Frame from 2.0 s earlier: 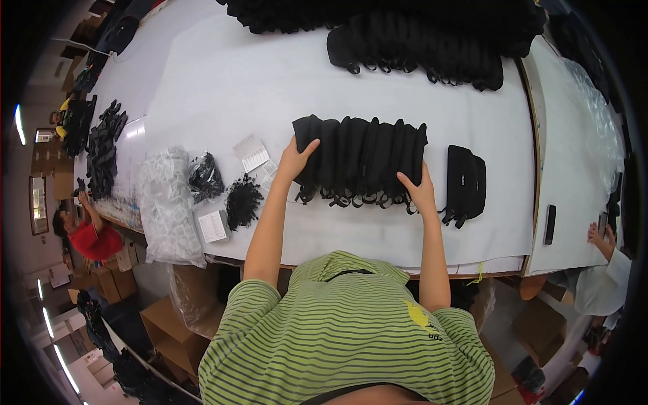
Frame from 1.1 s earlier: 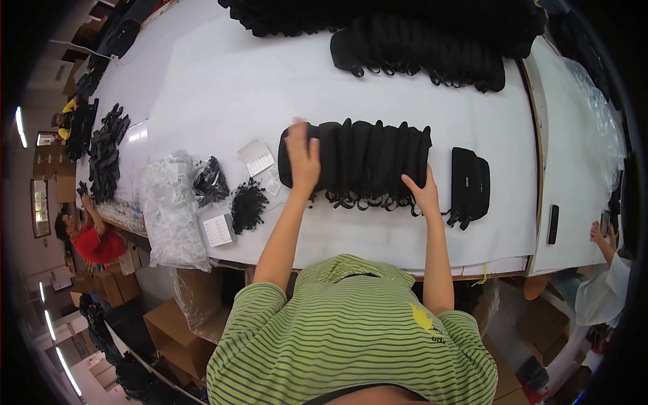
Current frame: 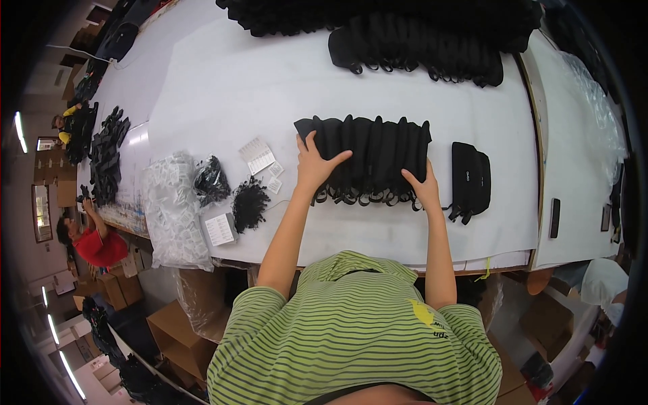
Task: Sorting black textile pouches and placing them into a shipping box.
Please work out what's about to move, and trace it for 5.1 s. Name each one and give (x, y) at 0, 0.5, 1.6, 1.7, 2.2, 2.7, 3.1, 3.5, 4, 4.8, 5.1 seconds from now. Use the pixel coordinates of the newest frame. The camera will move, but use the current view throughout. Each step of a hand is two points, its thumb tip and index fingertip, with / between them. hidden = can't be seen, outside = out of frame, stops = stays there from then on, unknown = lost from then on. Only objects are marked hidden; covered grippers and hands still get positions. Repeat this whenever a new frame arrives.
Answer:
bundle of black pouches: (366, 158) (368, 160) (224, 298) (221, 298) (232, 258) (234, 262) (236, 262) (228, 268) (228, 268) hidden hidden
black pouch: (463, 180) (463, 180) (463, 180) (463, 180) (463, 180) (463, 180) (463, 180) (463, 180) (463, 180) (454, 174) (434, 166)
black pouch: (483, 181) (483, 181) hidden hidden hidden hidden hidden hidden hidden (473, 180) (465, 178)
left hand: (348, 154)/(313, 131) (345, 158)/(329, 139) (225, 314)/(225, 307) (223, 311)/(224, 305) (233, 267)/(234, 269) (233, 261)/(227, 262) (232, 266)/(228, 268) (240, 293)/(237, 293) (237, 302)/(241, 298) (439, 194)/(430, 176) (431, 175)/(421, 162)
right hand: (404, 171)/(420, 153) (395, 169)/(405, 160) (237, 298)/(241, 274) (227, 296)/(232, 274) (233, 253)/(235, 235) (232, 256)/(223, 251) (232, 252)/(224, 247) (245, 278)/(237, 271) (239, 303)/(235, 303) (456, 190)/(465, 183) (462, 190)/(464, 177)

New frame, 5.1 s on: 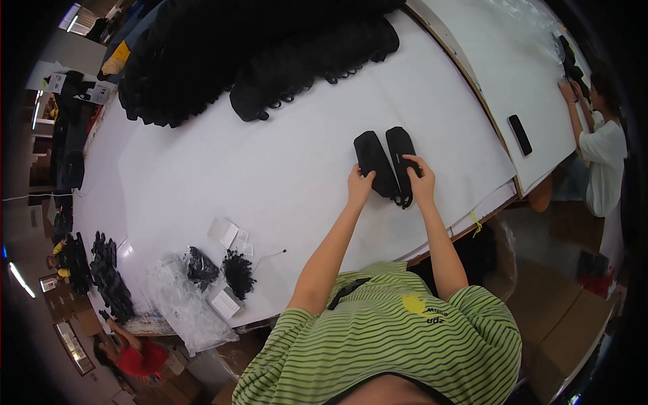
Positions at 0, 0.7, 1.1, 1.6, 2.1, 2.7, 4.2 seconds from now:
black pouch: (374, 162) (307, 213) (309, 215) (312, 218) (312, 218) (312, 218) (294, 232)
black pouch: (402, 160) (317, 209) (320, 210) (323, 212) (323, 212) (323, 212) (307, 228)
bundle of black pouches: (278, 79) (278, 79) (278, 79) (282, 80) (283, 76) (301, 100) (415, 249)
left hand: (376, 171)/(364, 163) (310, 215)/(304, 208) (300, 206)/(292, 199) (256, 99)/(250, 104) (273, 81)/(257, 90) (297, 132)/(273, 128) (312, 238)/(282, 216)
right hand: (410, 169)/(405, 157) (327, 210)/(326, 196) (330, 207)/(329, 199) (294, 79)/(302, 49) (297, 74)/(307, 46) (338, 121)/(350, 79) (350, 207)/(347, 181)

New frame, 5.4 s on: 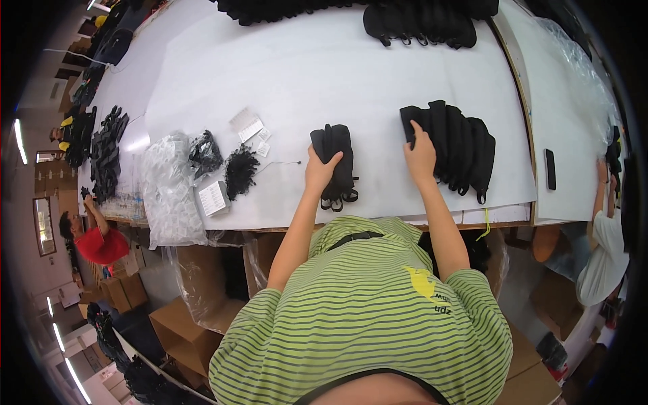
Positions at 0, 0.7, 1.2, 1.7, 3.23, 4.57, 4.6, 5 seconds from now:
black pouch: (411, 132) (359, 158) (359, 158) (359, 158) hidden hidden hidden hidden
pair of black pouches: hidden (429, 135) (384, 149) (380, 159) (375, 157) hidden hidden hidden
black pouch: hidden hidden (430, 138) (430, 138) (399, 156) (412, 163) stops
left hand: (341, 153)/(314, 142) (364, 162)/(320, 133) unknown
right hand: (406, 147)/(413, 124) (395, 153)/(399, 129) (373, 176)/(388, 150) (397, 169)/(390, 155) (394, 175)/(401, 156) (415, 167)/(417, 150) (416, 168)/(416, 151) (457, 163)/(467, 147)

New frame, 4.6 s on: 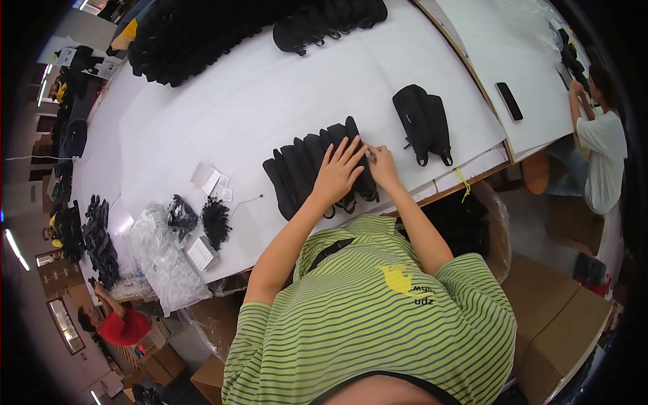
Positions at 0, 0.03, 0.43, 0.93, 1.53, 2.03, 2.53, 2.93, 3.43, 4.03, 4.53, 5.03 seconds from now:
bundle of black pouches: (324, 170) (324, 170) (324, 170) (324, 170) (338, 166) (337, 168) (339, 174) (282, 205) (265, 324) (299, 313) (292, 319) (291, 318)
black pouch: (410, 122) (410, 122) (396, 120) (367, 155) (367, 155) (371, 152) (370, 161) hidden hidden hidden hidden hidden
black pouch: (422, 117) (422, 117) (422, 117) (412, 112) (380, 147) (383, 145) (379, 154) hidden hidden hidden hidden hidden
left hand: (360, 168)/(361, 145) (363, 169)/(366, 147) (365, 169)/(366, 147) (371, 165)/(370, 142) (329, 159)/(310, 137) (295, 173)/(284, 175) (306, 179)/(295, 174) (248, 244)/(247, 231) (261, 346)/(264, 341) (300, 326)/(303, 328) (301, 329)/(299, 340) (301, 334)/(299, 337)
right hand: (369, 158)/(364, 141) (370, 159)/(364, 142) (408, 137)/(411, 118) (409, 127)/(417, 109) (389, 156)/(383, 144) (372, 158)/(378, 146) (363, 175)/(367, 164) (312, 220)/(317, 197) (259, 325)/(257, 312) (300, 304)/(288, 296) (291, 305)/(281, 304) (291, 303)/(283, 295)

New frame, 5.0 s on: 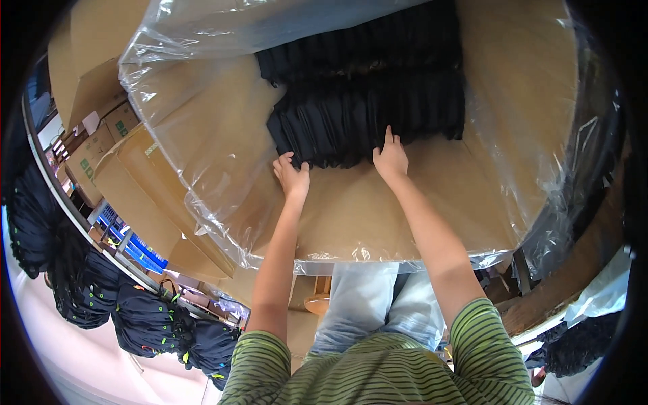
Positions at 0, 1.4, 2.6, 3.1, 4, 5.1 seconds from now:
bundle of black pouches: (561, 320) (561, 320) (518, 391) outside stops
black pouch: hidden hidden (532, 329) (536, 334) (529, 321) (530, 315)
black pouch: hidden hidden hidden (527, 339) (527, 326) (525, 322)
left hand: (305, 164)/(290, 153) (562, 321)/(564, 318) (521, 336)/(524, 324) (524, 337)/(542, 343) (535, 335)/(547, 314) (528, 331)/(538, 310)
right hand: (378, 148)/(390, 125) (527, 340)/(529, 332) (502, 351)/(500, 359) (517, 339)/(524, 342) (519, 334)/(529, 322) (517, 333)/(526, 337)

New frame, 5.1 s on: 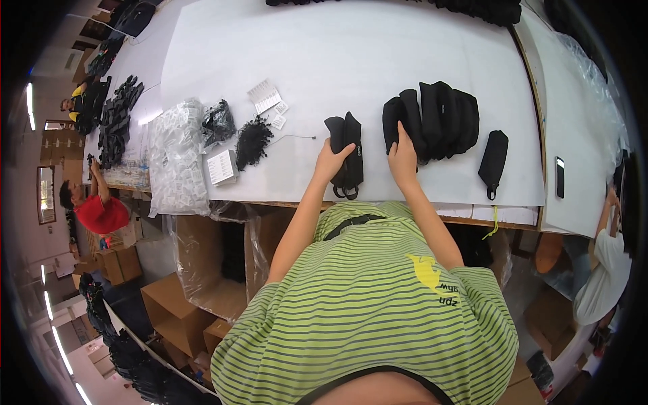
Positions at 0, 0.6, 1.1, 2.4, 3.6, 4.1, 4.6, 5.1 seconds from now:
bundle of black pouches: (435, 122) (435, 122) (435, 122) (435, 122) (435, 122) (460, 121) stops
black pouch: (393, 127) (364, 145) stops
black pouch: (411, 122) (401, 122) (384, 140) (378, 148) stops
black pouch: hidden hidden (426, 121) (398, 130) (391, 149) stops
black pouch: hidden hidden hidden (437, 117) (404, 146) stops
black pouch: hidden hidden hidden hidden (437, 124) (439, 121) (419, 148) (419, 148)
left hand: (353, 144)/(337, 140) (364, 147)/(322, 123) (368, 148)/(328, 120) (382, 152)/(347, 121) (387, 160)/(357, 121) stops
right hand: (394, 143)/(400, 121) (380, 147)/(387, 132) (396, 153)/(393, 132) (394, 161)/(405, 148) (405, 167)/(410, 149) (448, 137)/(461, 124) (430, 153)/(436, 150) (461, 135)/(468, 125)

